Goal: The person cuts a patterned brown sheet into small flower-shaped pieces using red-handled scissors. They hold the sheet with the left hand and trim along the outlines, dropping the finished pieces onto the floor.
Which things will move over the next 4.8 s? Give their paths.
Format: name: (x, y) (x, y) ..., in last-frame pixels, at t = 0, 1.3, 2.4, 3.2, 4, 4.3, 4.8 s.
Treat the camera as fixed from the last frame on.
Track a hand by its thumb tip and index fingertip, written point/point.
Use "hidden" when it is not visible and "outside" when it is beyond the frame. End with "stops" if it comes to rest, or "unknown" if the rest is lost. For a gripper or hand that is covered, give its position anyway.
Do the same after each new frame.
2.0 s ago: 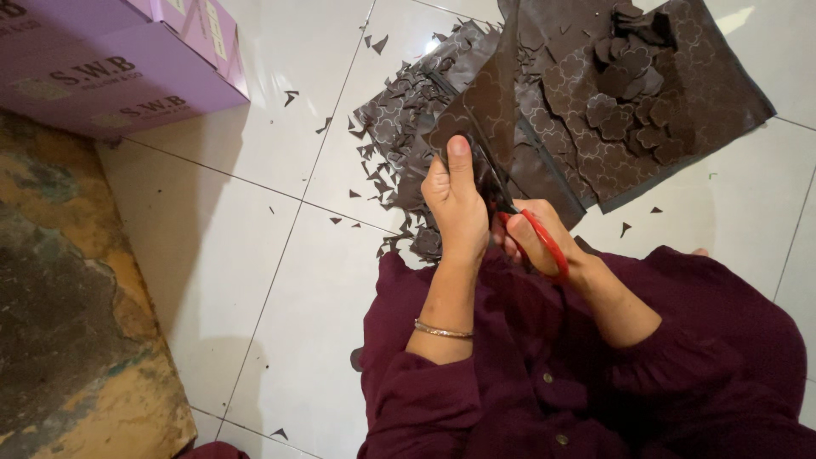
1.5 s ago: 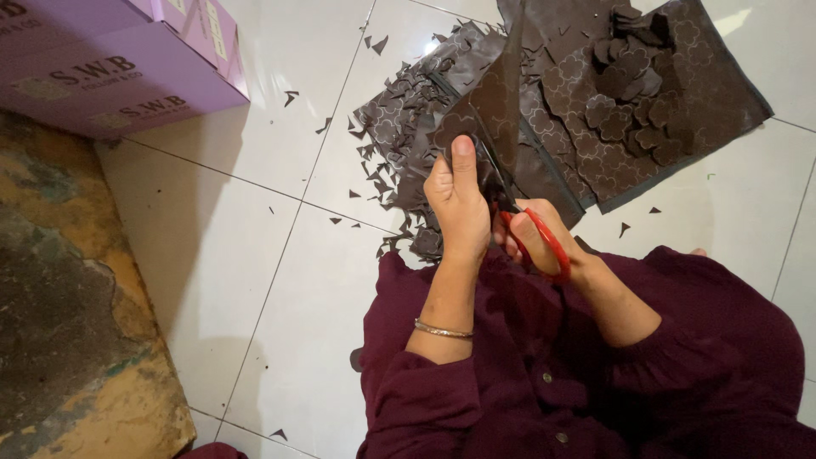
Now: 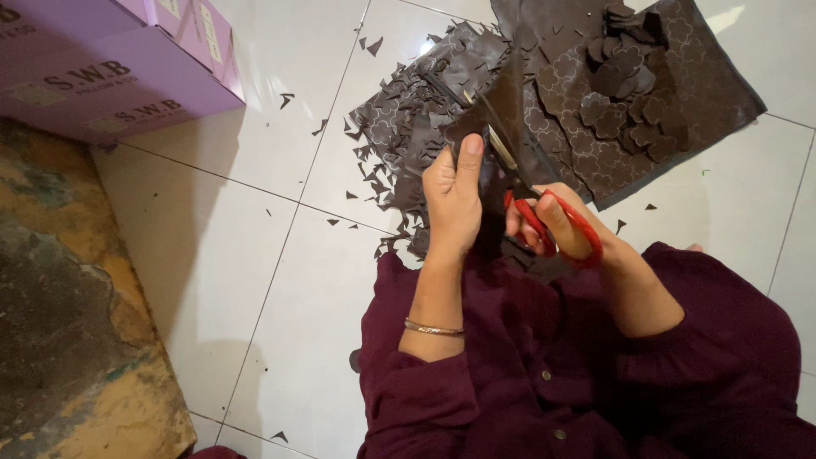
red-handled scissors: (523, 191) (536, 179) (596, 146) (501, 202) (511, 199) (513, 199) (517, 195)
flower-patterned brown sheet: (500, 112) (382, 128) stops
flower-patterned brown strip: hidden (430, 137) (482, 156) (414, 163) (435, 167) stops
left hand: (472, 139)/(487, 158) (398, 136)/(429, 101) (504, 164)/(504, 131) (452, 142)/(431, 119) (483, 149)/(466, 120) stops
right hand: (546, 200)/(520, 231) (513, 207)/(519, 191) (548, 175)/(558, 155) (498, 225)/(480, 213) (513, 214)/(493, 214) (519, 211)/(499, 217) (521, 203)/(509, 220)

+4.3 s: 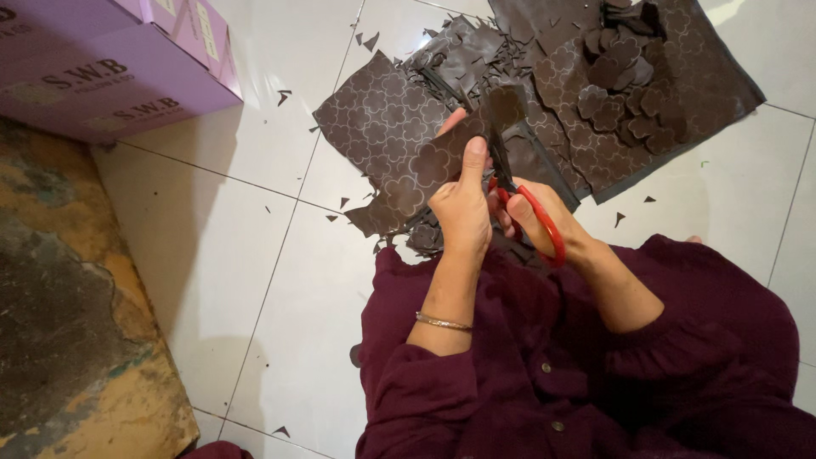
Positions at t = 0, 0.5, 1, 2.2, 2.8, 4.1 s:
red-handled scissors: (509, 190) (513, 187) (516, 182) (529, 180) (584, 133) (504, 192)
flower-patterned brown strip: (433, 161) (436, 162) (432, 161) (406, 170) (472, 157) (430, 169)
left hand: (477, 140)/(460, 114) (476, 140)/(461, 114) (474, 139)/(461, 113) (466, 142)/(446, 118) (494, 151)/(504, 129) (466, 150)/(450, 128)
right hand: (515, 201)/(496, 208) (516, 194)/(506, 212) (524, 194)/(519, 214) (536, 188)/(548, 223) (545, 164)/(553, 171) (509, 215)/(486, 201)

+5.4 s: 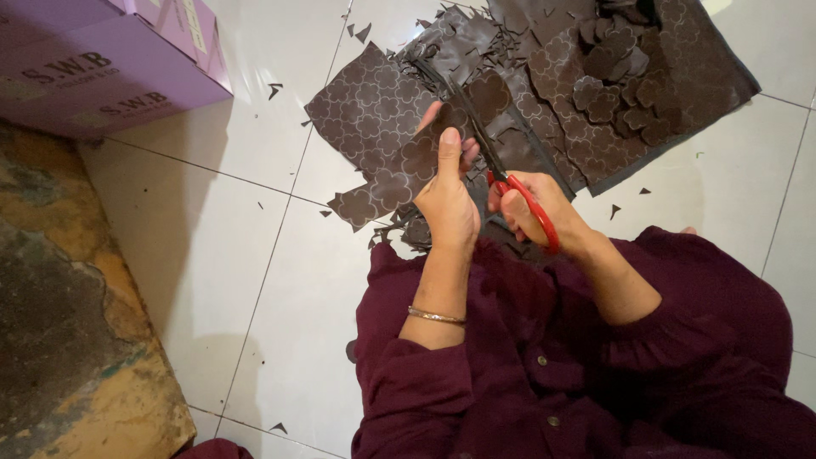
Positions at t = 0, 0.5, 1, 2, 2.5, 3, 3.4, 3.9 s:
red-handled scissors: (500, 175) (506, 173) (508, 176) (519, 159) (596, 117) (517, 170) (505, 178) (508, 177)
flower-patterned brown strip: (405, 168) (394, 166) (393, 166) (403, 167) (459, 148) (418, 147) (423, 157) (425, 155)
left hand: (448, 134)/(436, 111) (447, 130)/(435, 108) (447, 132)/(436, 110) (461, 140)/(454, 117) (495, 146)/(506, 127) (448, 134)/(434, 108) (464, 133)/(449, 104) (467, 131)/(449, 104)
right hand: (509, 198)/(499, 210) (510, 183)/(511, 216) (515, 183)/(508, 223) (546, 166)/(501, 208) (551, 151)/(553, 155) (517, 183)/(492, 183) (510, 202)/(481, 202) (516, 195)/(489, 205)

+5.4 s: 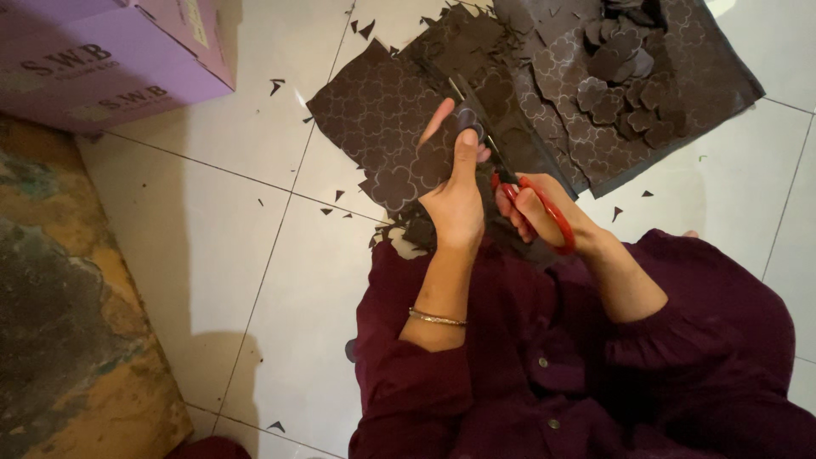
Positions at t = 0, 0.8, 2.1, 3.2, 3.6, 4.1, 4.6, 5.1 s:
red-handled scissors: (507, 176) (513, 174) (587, 121) (508, 180) (512, 181) stops
flower-patterned brown strip: (427, 159) (423, 158) (482, 145) (448, 138) (447, 138) (439, 143) stops
left hand: (467, 131)/(449, 104) (465, 132)/(449, 104) (495, 147)/(507, 124) (468, 133)/(442, 101) (468, 133)/(444, 103) (469, 131)/(444, 100) (468, 132)/(444, 100) (465, 134)/(438, 102)
right hand: (514, 191)/(509, 211) (514, 181)/(512, 205) (551, 151)/(550, 165) (515, 205)/(493, 208) (524, 201)/(507, 216) (529, 201)/(520, 220) (523, 195)/(526, 226) (522, 190)/(531, 231)

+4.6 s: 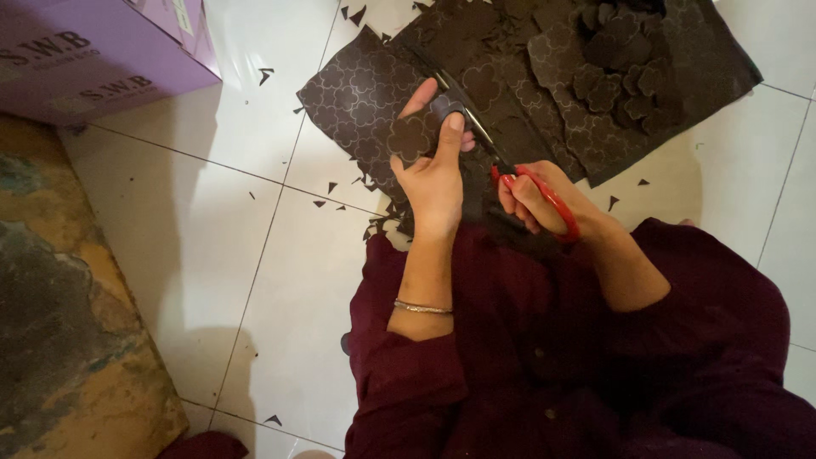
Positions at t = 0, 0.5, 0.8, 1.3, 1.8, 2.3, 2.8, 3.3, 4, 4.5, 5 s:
red-handled scissors: (505, 166) (506, 167) (504, 168) (513, 165) (561, 119) (574, 116) (541, 126) (498, 165) (505, 163) stops
flower-patterned brown strip: (426, 128) (423, 128) (420, 128) (430, 128) (462, 140) (497, 138) (460, 117) (441, 104) (465, 108) (457, 116) (453, 119)
left hand: (457, 115)/(432, 83) (454, 118)/(426, 85) (453, 117)/(424, 85) (465, 124)/(432, 83) (504, 134)/(494, 115) (496, 143)/(509, 116) (461, 125)/(452, 99) (451, 115)/(430, 87) (474, 123)/(454, 101) (464, 121)/(454, 101) (467, 122)/(452, 101)
right hand: (513, 179)/(517, 211) (513, 175)/(522, 216) (513, 180)/(511, 214) (532, 163)/(514, 220) (526, 150)/(519, 156) (536, 142)/(541, 143) (526, 147)/(523, 149) (495, 191)/(479, 178) (504, 189)/(492, 192) (511, 183)/(489, 196) (512, 181)/(504, 205)

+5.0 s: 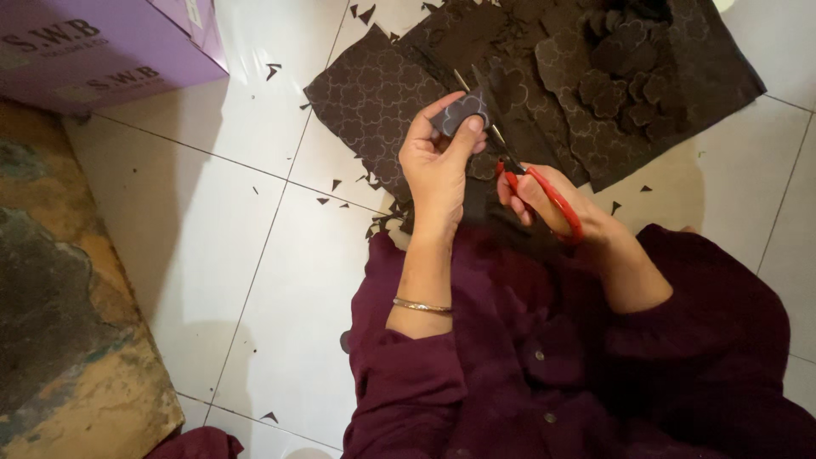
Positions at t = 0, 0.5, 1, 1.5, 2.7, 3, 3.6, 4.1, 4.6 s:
red-handled scissors: (513, 163) (512, 164) (512, 163) (512, 164) (703, 84) (671, 85) (598, 107) (654, 87) (657, 87)
left hand: (475, 118)/(461, 96) (474, 119)/(458, 96) (473, 118)/(458, 96) (471, 119)/(455, 97) (490, 159)/(490, 150) (524, 146)/(513, 141) (520, 128)/(522, 121) (536, 168)/(538, 125) (528, 149)/(542, 127)
right hand: (520, 179)/(509, 205) (521, 174)/(525, 210) (520, 174)/(530, 210) (518, 173)/(531, 213) (682, 85)/(616, 107) (613, 113)/(594, 117) (558, 142)/(565, 139) (614, 110)/(595, 118) (617, 105)/(605, 109)

